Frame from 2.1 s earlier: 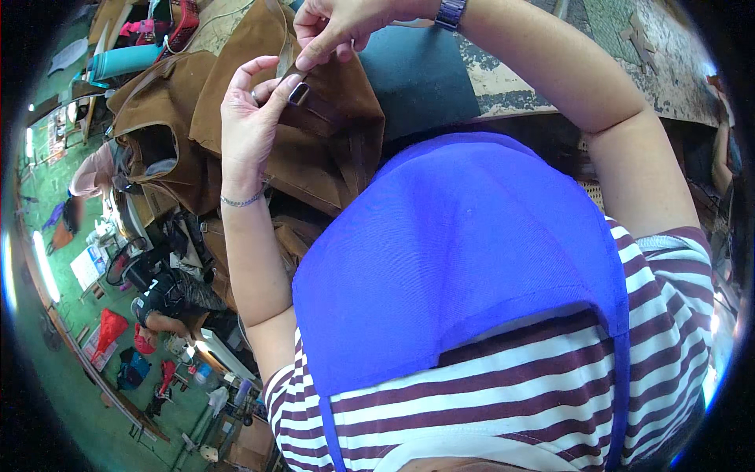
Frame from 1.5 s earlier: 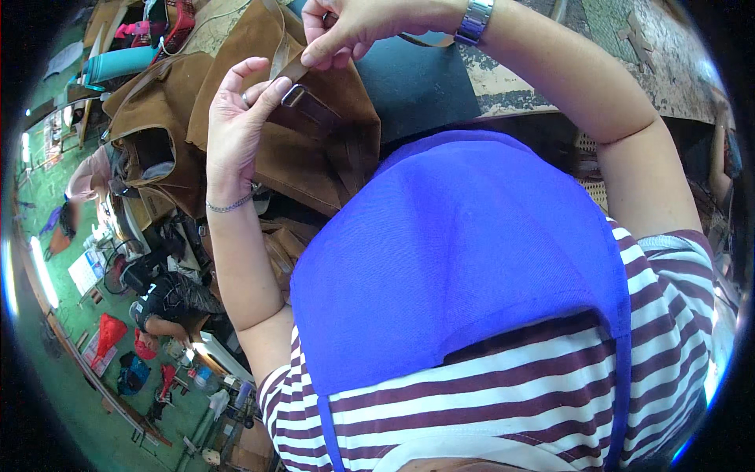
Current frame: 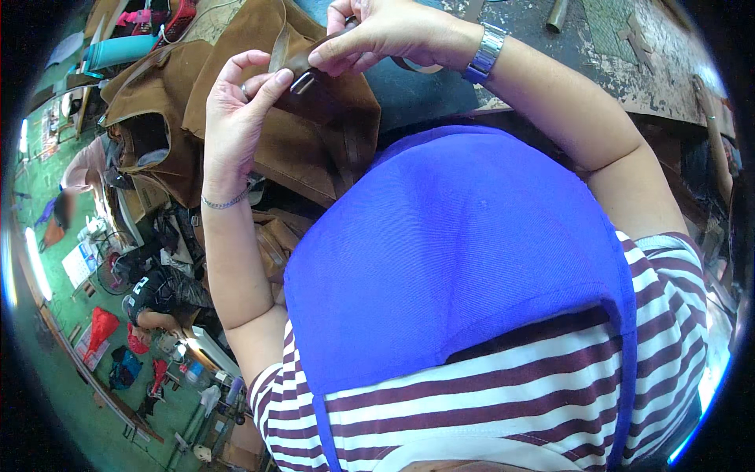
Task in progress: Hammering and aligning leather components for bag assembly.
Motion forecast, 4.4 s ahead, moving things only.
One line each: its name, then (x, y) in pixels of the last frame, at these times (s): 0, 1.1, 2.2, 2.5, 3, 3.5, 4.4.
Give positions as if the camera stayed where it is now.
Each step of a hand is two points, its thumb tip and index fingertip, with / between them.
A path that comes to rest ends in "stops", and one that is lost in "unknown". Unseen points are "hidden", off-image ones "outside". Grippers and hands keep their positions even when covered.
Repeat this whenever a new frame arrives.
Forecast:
brown suede bag: (304, 120) (303, 122) outside (413, 51) (406, 58) (403, 69) (407, 73)
brown leather strap: (300, 64) (298, 60) (243, 20) (307, 95) (312, 99) (309, 115) (315, 109)
left hand: (286, 75)/(271, 56) (287, 72)/(267, 52) (240, 35)/(215, 13) (305, 106)/(290, 88) (315, 112)/(295, 92) (313, 131)/(292, 109) (317, 125)/(295, 96)
right hand: (313, 55)/(333, 42) (313, 48)/(329, 43) outside (305, 87)/(324, 77) (303, 88)/(313, 71) (306, 103)/(315, 87) (311, 101)/(313, 94)

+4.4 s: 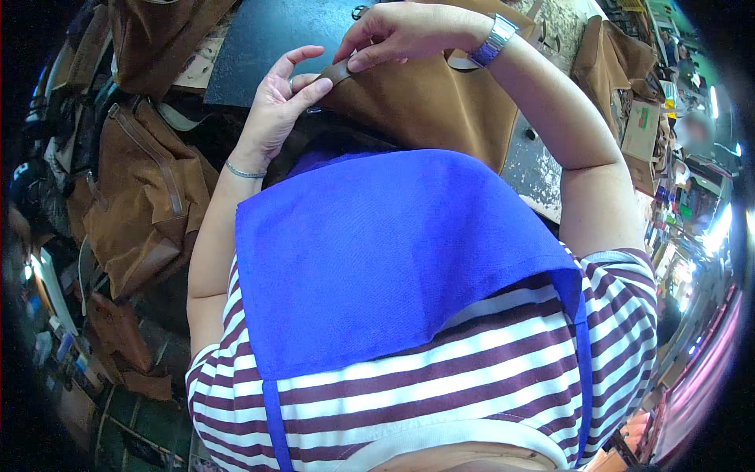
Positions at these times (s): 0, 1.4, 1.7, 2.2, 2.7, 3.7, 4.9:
brown suede bag: (436, 100) (453, 96) (457, 100) (454, 99) (447, 97) (454, 104) (453, 107)
brown leather strap: (337, 72) (379, 59) (387, 65) (400, 54) (381, 23) (372, 63) (370, 59)
left hand: (327, 86)/(323, 50) (361, 70)/(361, 54) (366, 74)/(370, 65) (380, 55)/(386, 54) (341, 40)/(360, 25) (363, 68)/(371, 29) (360, 65)/(357, 33)
right hand: (353, 63)/(346, 59) (401, 68)/(387, 51) (407, 70)/(399, 58) (396, 69)/(383, 39) (398, 69)/(385, 45) (385, 62)/(399, 65) (396, 51)/(395, 50)

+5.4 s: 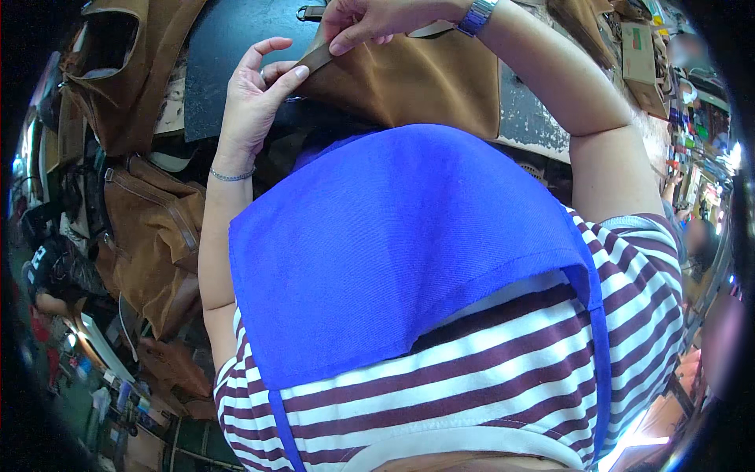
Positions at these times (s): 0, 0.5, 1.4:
brown suede bag: (422, 77) (418, 78) (399, 76)
brown leather strap: (316, 58) (319, 58) (293, 67)
left hand: (303, 71)/(291, 41) (311, 70)/(297, 43) (283, 82)/(268, 63)
right hand: (338, 50)/(345, 46) (344, 49)/(354, 43) (310, 59)/(314, 53)

